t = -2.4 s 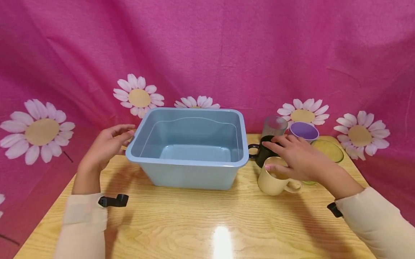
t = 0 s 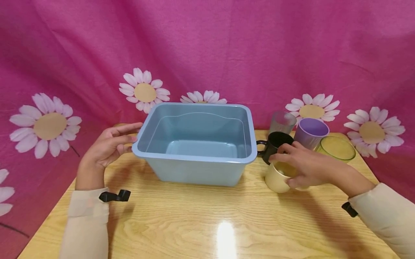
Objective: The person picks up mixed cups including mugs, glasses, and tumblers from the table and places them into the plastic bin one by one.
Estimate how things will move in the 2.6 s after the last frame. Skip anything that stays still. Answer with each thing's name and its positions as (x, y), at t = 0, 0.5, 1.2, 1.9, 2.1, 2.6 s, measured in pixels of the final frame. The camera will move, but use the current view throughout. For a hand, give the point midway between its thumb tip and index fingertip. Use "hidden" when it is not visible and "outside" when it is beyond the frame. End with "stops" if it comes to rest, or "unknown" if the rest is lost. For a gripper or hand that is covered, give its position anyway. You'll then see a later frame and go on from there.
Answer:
cream mug: (280, 176) (280, 175) (284, 154) (288, 128) (287, 118) (272, 105)
right hand: (277, 169) (277, 168) (280, 149) (284, 123) (283, 115) (269, 100)

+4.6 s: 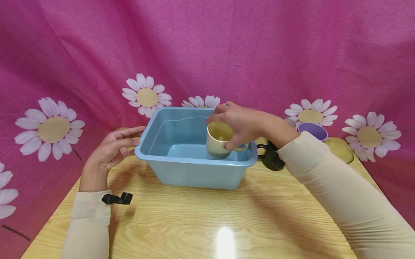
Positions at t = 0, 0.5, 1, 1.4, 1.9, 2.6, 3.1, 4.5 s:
cream mug: (220, 140) (218, 147) (217, 151) (217, 154) stops
right hand: (218, 136) (215, 145) (214, 150) (215, 153) (212, 154) (214, 147) (234, 132) (273, 145)

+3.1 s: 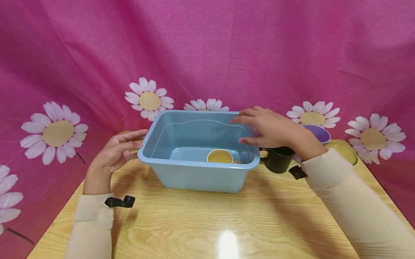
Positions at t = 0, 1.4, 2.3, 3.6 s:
black mug: (279, 158) (278, 156) (278, 156) (298, 107)
right hand: (236, 135) (275, 148) (275, 153) (292, 107)

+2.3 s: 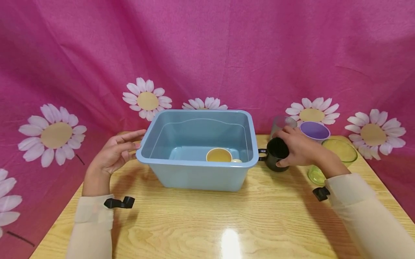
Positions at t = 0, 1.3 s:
black mug: (278, 154) (297, 104)
right hand: (274, 151) (291, 104)

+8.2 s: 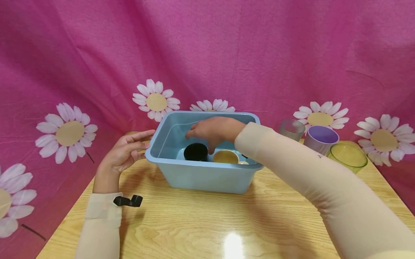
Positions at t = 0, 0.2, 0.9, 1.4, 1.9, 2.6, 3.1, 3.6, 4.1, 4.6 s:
yellow-green transparent tumbler: (346, 158) (346, 158) (346, 158) (346, 158) (346, 158) (346, 158) (346, 158) (346, 158) (346, 158) (344, 172)
right hand: (200, 147) (202, 139) (221, 123) (254, 120) (285, 125) (319, 138) (331, 147) (333, 152) (335, 156) (335, 155)

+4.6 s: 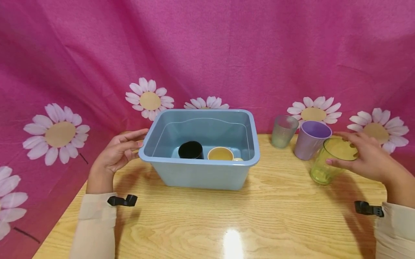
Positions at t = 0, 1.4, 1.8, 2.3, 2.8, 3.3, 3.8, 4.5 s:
yellow-green transparent tumbler: (333, 160) (335, 163) (334, 161) (329, 153) (316, 140) (304, 125) (294, 107) (270, 85)
right hand: (328, 149) (329, 151) (326, 148) (319, 140) (305, 126) (292, 115) (282, 98) (260, 79)

